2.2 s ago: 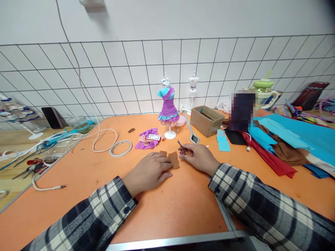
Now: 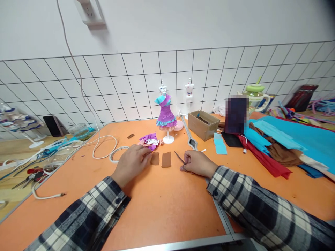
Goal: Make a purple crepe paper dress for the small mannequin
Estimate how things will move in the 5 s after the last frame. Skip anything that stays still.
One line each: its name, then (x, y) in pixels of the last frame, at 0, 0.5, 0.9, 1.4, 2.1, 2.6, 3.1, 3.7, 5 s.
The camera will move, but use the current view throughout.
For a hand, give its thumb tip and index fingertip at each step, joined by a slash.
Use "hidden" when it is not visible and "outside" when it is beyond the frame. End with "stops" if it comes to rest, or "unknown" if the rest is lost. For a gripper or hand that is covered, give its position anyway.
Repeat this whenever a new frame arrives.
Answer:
small metal scissors: (181, 159) (180, 156) (176, 153) (176, 153) (187, 143) (191, 143) (190, 144) (185, 149) (178, 172)
pink crepe paper piece: hidden hidden hidden (157, 142) (173, 158) (172, 155) (175, 163) (169, 163) (166, 158)
pile of purple crepe paper scraps: (148, 141) (148, 141) (155, 134) (154, 134) (150, 140) stops
left hand: (151, 155)/(152, 154) (162, 167)/(168, 162) (161, 142)/(159, 141) (156, 138)/(155, 141) (168, 152)/(165, 158) (172, 166)/(170, 164) (166, 173)/(170, 169) (167, 163)/(162, 171) (167, 165)/(169, 159)
right hand: (182, 170)/(187, 164) (181, 168)/(183, 162) (178, 161)/(179, 159) (178, 161)/(178, 159) (179, 154)/(181, 151) (183, 148)/(183, 144) (182, 152)/(183, 147) (176, 158)/(176, 150) (175, 181)/(170, 183)

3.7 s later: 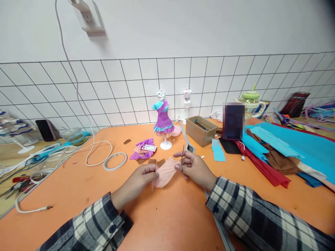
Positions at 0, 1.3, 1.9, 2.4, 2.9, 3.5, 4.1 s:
small metal scissors: (183, 156) (176, 182) (172, 184) (172, 187) (177, 164) (182, 161) (175, 186)
pink crepe paper piece: (166, 172) (163, 167) (159, 174) (149, 159) (166, 179) (156, 173) (161, 173)
left hand: (164, 172)/(159, 180) (163, 175)/(166, 167) (154, 162)/(164, 166) (152, 155)/(154, 158) (170, 174)/(169, 172) (164, 169)/(163, 171) (167, 178)/(165, 172)
right hand: (174, 166)/(174, 157) (172, 193)/(167, 194) (172, 201)/(171, 193) (170, 207)/(169, 199) (169, 176)/(169, 171) (175, 164)/(173, 169) (172, 201)/(168, 197)

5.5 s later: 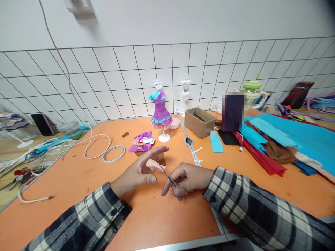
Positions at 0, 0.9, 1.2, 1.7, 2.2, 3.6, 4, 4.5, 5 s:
pink crepe paper piece: (154, 165) (152, 178) (155, 175) (155, 173) (155, 174) (160, 172) (160, 174) (160, 180) (161, 172)
left hand: (160, 178)/(165, 152) (164, 174)/(159, 181) (165, 171)/(167, 167) (163, 166)/(157, 178) (164, 168)/(154, 180) (163, 167)/(166, 172) (165, 169)/(164, 176) (166, 175)/(164, 182) (164, 165)/(165, 169)
right hand: (171, 197)/(160, 195) (174, 191)/(162, 197) (172, 184)/(163, 193) (172, 186)/(165, 191) (172, 187)/(169, 193) (171, 187)/(164, 190) (171, 190)/(164, 193) (172, 192)/(167, 198) (170, 188)/(164, 189)

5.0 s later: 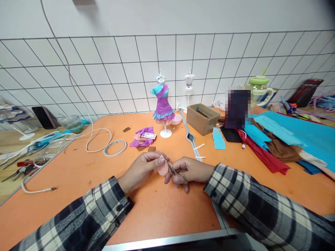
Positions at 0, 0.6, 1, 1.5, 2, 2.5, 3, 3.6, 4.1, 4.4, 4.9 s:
small metal scissors: (172, 169) (173, 172) (172, 172) (183, 148) (183, 146) (178, 153) (185, 144) (183, 147) (173, 170) (173, 168) (175, 171)
pink crepe paper piece: (162, 167) (163, 172) (164, 173) (158, 162) (156, 161) (160, 162) (166, 157) (156, 146) (163, 150) (163, 152) (161, 159)
left hand: (165, 160)/(166, 164) (168, 165)/(165, 174) (170, 169)/(169, 175) (163, 152)/(167, 157) (162, 150)/(163, 155) (165, 152)/(167, 154) (168, 157)/(166, 159) (161, 153)/(160, 150) (165, 158)/(164, 151) (167, 161)/(165, 144) (166, 160)/(163, 157)
right hand: (172, 182)/(165, 183) (173, 184)/(167, 188) (174, 183)/(167, 189) (174, 152)/(173, 152) (177, 153)/(177, 152) (169, 158)/(167, 153) (177, 146)/(175, 140) (175, 149)/(174, 152) (167, 180)/(168, 178) (169, 180)/(169, 181) (173, 183)/(167, 183)

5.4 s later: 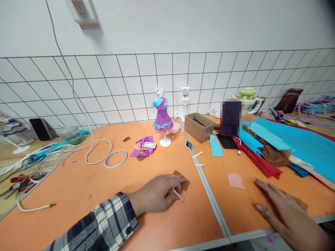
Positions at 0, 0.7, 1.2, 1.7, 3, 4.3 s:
small metal scissors: (176, 168) (174, 155) (164, 146) (165, 144) (160, 153) (162, 150)
rectangular brown paper piece: (182, 181) (158, 164) (161, 166) hidden hidden hidden
pink crepe paper piece: (178, 195) (155, 175) hidden hidden hidden hidden
small pink crepe paper scrap: (236, 181) (175, 175) hidden hidden (152, 162) hidden
left hand: (175, 199)/(180, 203) (152, 176)/(157, 180) (167, 189)/(171, 193) (159, 172)/(162, 174) (133, 154)/(139, 153) (148, 155)/(147, 154)
right hand: (254, 201)/(253, 181) (166, 157)/(167, 152) (161, 142)/(156, 147) (160, 142)/(157, 146) (154, 157)/(156, 158) (157, 158)/(157, 152)

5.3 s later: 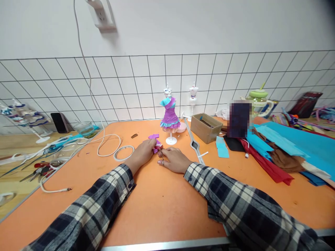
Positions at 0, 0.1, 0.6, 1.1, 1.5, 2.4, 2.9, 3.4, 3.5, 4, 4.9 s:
small metal scissors: (162, 157) (163, 155) (171, 147) (182, 153) (182, 146) (180, 170) (180, 172) (179, 172) (178, 175) (176, 178) (174, 176)
pink crepe paper piece: hidden hidden hidden (166, 159) (171, 158) (168, 158) (168, 159) (169, 161) (167, 166) (162, 163) (164, 166)
left hand: (154, 148)/(156, 149) (154, 148)/(156, 149) (150, 155)/(154, 150) (173, 159)/(169, 152) (170, 154)/(167, 155) (166, 159)/(167, 151) (166, 159)/(168, 150) (165, 159)/(166, 147) (165, 162)/(166, 143) (169, 169)/(171, 160) (169, 164)/(167, 169)
right hand: (159, 162)/(161, 158) (159, 160)/(161, 157) (167, 155)/(167, 151) (175, 157)/(174, 154) (179, 155)/(177, 150) (175, 177)/(173, 181) (174, 180)/(176, 186) (175, 184)/(172, 185) (175, 187)/(171, 188) (175, 194)/(167, 193) (174, 190)/(163, 189)

